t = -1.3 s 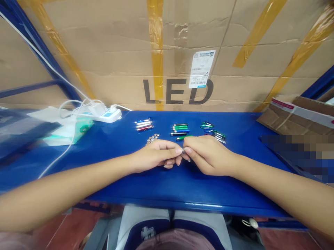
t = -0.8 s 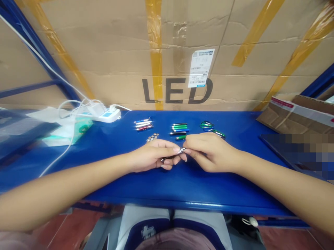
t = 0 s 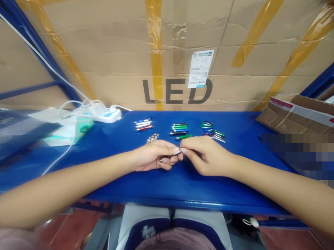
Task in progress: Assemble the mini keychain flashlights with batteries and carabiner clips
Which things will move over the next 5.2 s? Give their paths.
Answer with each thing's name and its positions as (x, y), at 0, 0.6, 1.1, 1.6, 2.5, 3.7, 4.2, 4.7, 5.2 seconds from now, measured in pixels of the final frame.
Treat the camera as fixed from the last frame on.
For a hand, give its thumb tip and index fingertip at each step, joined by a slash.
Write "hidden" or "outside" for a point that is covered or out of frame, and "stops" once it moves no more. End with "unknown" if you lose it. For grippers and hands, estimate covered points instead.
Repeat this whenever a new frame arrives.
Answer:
black mini flashlight with silver cap: (173, 155) (172, 158) (175, 158) (175, 152) (177, 151) (171, 147) (169, 145) (174, 151) (169, 149)
left hand: (183, 151)/(181, 160) (183, 152)/(181, 163) (189, 159)/(180, 166) (181, 154)/(182, 159) (187, 149)/(181, 160) (177, 148)/(180, 150) (177, 145)/(177, 150) (177, 152)/(179, 154) (179, 151)/(178, 156)
right hand: (183, 150)/(189, 161) (183, 155)/(188, 163) (181, 157)/(189, 168) (176, 151)/(190, 161) (183, 151)/(188, 159) (176, 139)/(187, 154) (179, 144)/(184, 150) (175, 152)/(188, 162) (176, 149)/(190, 157)

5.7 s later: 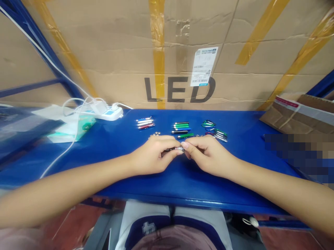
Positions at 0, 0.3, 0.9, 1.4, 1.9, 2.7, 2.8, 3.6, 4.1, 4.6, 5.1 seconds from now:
black mini flashlight with silver cap: (172, 149) (171, 145) (172, 146) (173, 146) (177, 161) (177, 153) (178, 151) (173, 155) (179, 154) (169, 141) (145, 123)
left hand: (182, 151)/(182, 157) (183, 147)/(184, 153) (182, 149)/(183, 155) (183, 149)/(181, 156) (188, 161)/(182, 170) (187, 151)/(174, 154) (185, 149)/(174, 153) (184, 156)/(177, 159) (174, 155)/(175, 159) (177, 143)/(174, 142) (152, 124)/(148, 125)
right hand: (179, 144)/(193, 159) (182, 144)/(193, 158) (177, 145)/(192, 157) (184, 147)/(189, 156) (187, 158)/(187, 165) (188, 152)/(192, 159) (188, 151)/(191, 158) (188, 155)/(198, 165) (178, 158)/(192, 161) (182, 131)/(186, 145) (185, 141)/(184, 144)

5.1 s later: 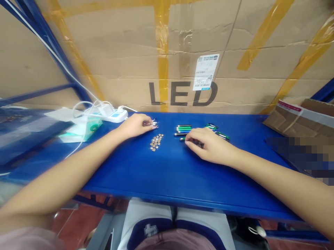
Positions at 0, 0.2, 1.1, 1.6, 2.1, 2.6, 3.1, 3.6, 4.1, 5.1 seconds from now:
green mini flashlight body: (187, 140) (187, 140) (189, 139) (184, 145) (182, 149) (181, 152) (181, 148) stops
silver button battery: hidden hidden hidden hidden (160, 134) (164, 132) (180, 145) (180, 144) (182, 146) (181, 147)
left hand: (155, 127)/(151, 127) (156, 130)/(155, 128) (159, 131)/(160, 130) (161, 134)/(160, 134) (160, 134)/(159, 135) (165, 131)/(163, 132) (180, 147)/(185, 144) (181, 147)/(185, 143) (181, 149)/(187, 144) (178, 150)/(181, 146)
right hand: (187, 143)/(187, 145) (187, 143)/(187, 145) (186, 140)/(186, 138) (180, 150)/(179, 149) (180, 152)/(176, 151) (179, 155)/(175, 155) (180, 154)/(179, 155) stops

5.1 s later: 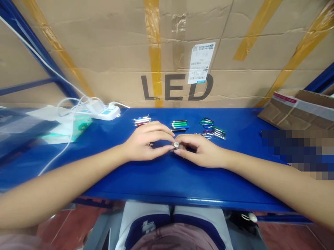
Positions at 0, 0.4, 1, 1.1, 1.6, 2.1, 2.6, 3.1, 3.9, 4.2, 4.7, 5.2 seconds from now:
silver button battery: hidden hidden (158, 133) (159, 133) (172, 130) (179, 144) stops
left hand: (173, 147)/(176, 143) (157, 137)/(161, 135) (160, 133)/(158, 133) (160, 133)/(158, 133) (171, 130)/(174, 128) (176, 148)/(182, 144) (170, 133)/(174, 133) (162, 137)/(168, 135) (165, 151)/(174, 147) stops

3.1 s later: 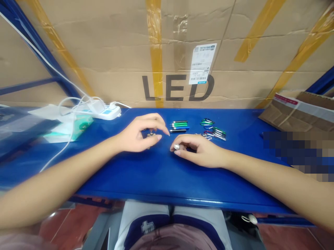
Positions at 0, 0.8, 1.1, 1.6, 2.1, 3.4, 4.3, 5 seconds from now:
silver button battery: hidden hidden hidden hidden hidden (152, 135) (176, 144) (175, 145)
left hand: (162, 138)/(169, 136) (165, 151)/(175, 147) (165, 150)/(176, 146) (164, 149)/(179, 148) (166, 149)/(177, 147) (149, 134)/(152, 136) (178, 144)/(174, 144) (178, 140)/(178, 139)

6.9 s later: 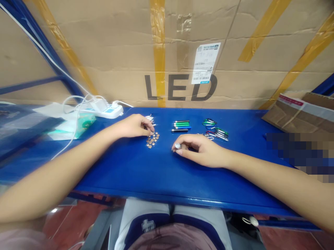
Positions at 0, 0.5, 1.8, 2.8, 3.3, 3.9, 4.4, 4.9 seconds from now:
silver button battery: hidden (153, 133) (172, 137) (174, 139) (177, 145) stops
left hand: (151, 134)/(154, 132) (153, 132)/(154, 132) (174, 136)/(172, 133) (178, 145)/(180, 139) (178, 150)/(184, 141) (175, 137)/(179, 135) (176, 139)/(178, 138) (176, 135)/(164, 142)

